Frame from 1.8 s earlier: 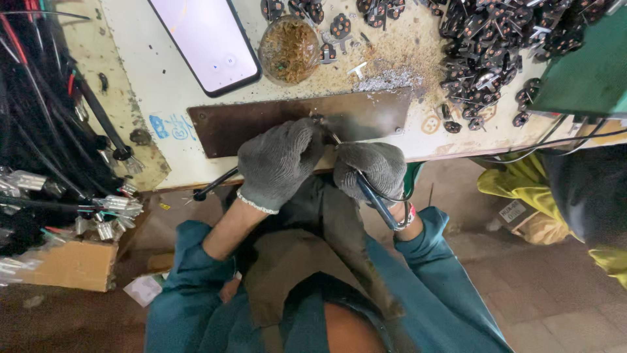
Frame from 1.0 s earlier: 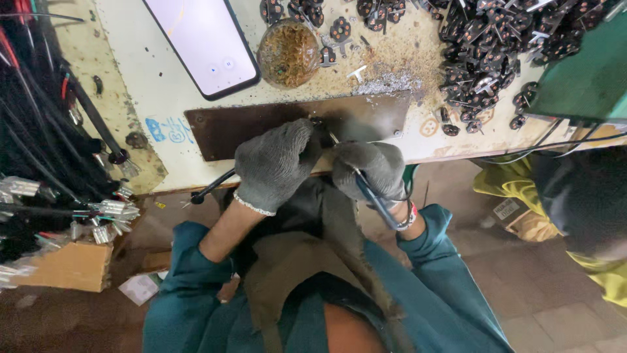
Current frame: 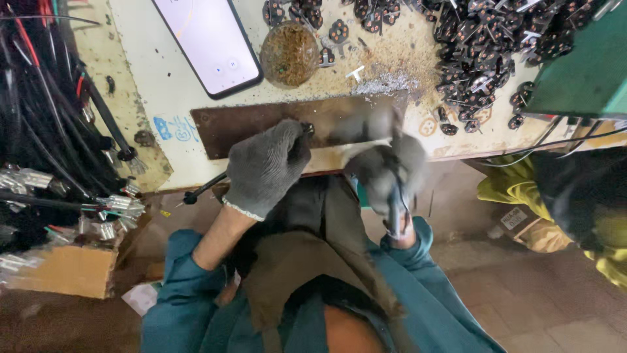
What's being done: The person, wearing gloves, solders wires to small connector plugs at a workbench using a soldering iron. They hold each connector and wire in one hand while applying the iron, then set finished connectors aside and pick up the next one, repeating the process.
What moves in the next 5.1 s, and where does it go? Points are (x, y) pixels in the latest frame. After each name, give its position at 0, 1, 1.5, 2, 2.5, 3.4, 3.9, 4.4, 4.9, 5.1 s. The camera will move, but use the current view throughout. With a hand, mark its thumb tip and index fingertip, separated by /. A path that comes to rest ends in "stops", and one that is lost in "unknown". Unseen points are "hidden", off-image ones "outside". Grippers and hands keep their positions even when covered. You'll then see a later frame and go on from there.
blue-handled soldering iron: (396, 188) (368, 178) (375, 176) (378, 177) (351, 174) (351, 175) (367, 195) (349, 199) (360, 192) (361, 191)
black cable with round connector: (218, 180) (293, 136) (304, 137) (234, 67) (305, 154) (224, 190) (223, 189) (231, 192) stops
left hand: (307, 137)/(299, 135) (304, 158)/(302, 145) (313, 154)/(310, 150) (272, 84)/(261, 79) (299, 160)/(298, 151) (309, 147)/(305, 136) (309, 142)/(307, 132) (309, 141)/(306, 135) (314, 148)/(310, 137) (313, 148)/(308, 138)
right hand: (365, 165)/(367, 155) (325, 168)/(340, 168) (330, 162)/(360, 144) (342, 145)/(361, 141) (320, 153)/(341, 144) (317, 151)/(343, 137) (342, 171)/(344, 162) (328, 191)/(328, 173) (337, 176)/(339, 165) (335, 175)/(341, 165)

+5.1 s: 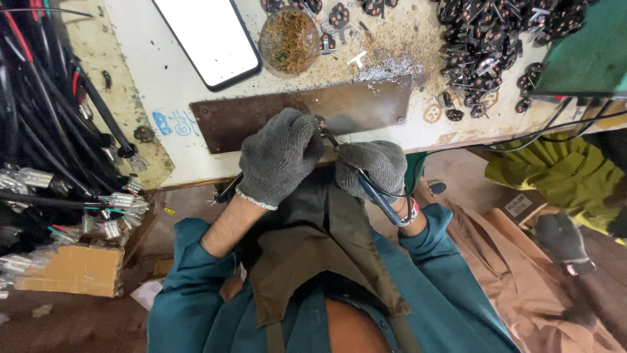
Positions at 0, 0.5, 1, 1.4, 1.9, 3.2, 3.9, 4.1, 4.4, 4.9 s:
blue-handled soldering iron: (365, 182) (368, 179) (364, 185) (363, 187) (416, 206) (368, 151) (379, 166) (354, 160) (396, 155) (389, 155)
black cable with round connector: (233, 186) (234, 187) (233, 189) (233, 188) (205, 190) (212, 186) (232, 182) (229, 187) (341, 129) (63, 83)
left hand: (315, 139)/(309, 129) (317, 142)/(313, 127) (314, 149)/(312, 133) (316, 151)/(311, 130) (286, 141)/(283, 137) (293, 135)/(291, 128) (320, 144)/(315, 135) (304, 152)/(299, 128) (296, 146)/(292, 115) (112, 134)/(78, 119)
right hand: (338, 167)/(344, 156) (344, 153)/(348, 149) (339, 171)/(342, 161) (345, 178)/(345, 167) (379, 152)/(388, 146) (357, 124)/(359, 106) (360, 128)/(364, 127) (331, 136)/(346, 129) (370, 127)/(385, 122) (368, 122)/(391, 119)

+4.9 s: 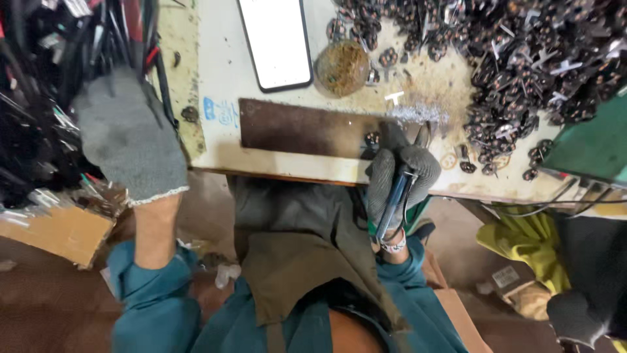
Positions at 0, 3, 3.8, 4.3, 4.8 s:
blue-handled soldering iron: (401, 189) (372, 184) (372, 179) (385, 176) (386, 210)
black cable with round connector: (125, 54) outside hidden hidden hidden
black cable with colored wire ends: hidden hidden hidden (187, 54) (166, 136)
left hand: (152, 108)/(127, 87) outside outside (204, 96)/(187, 75) (221, 141)/(224, 116)
right hand: (388, 155)/(410, 158) (355, 148)/(373, 148) (355, 143)/(374, 141) (369, 144)/(384, 140) (372, 160)/(373, 152)

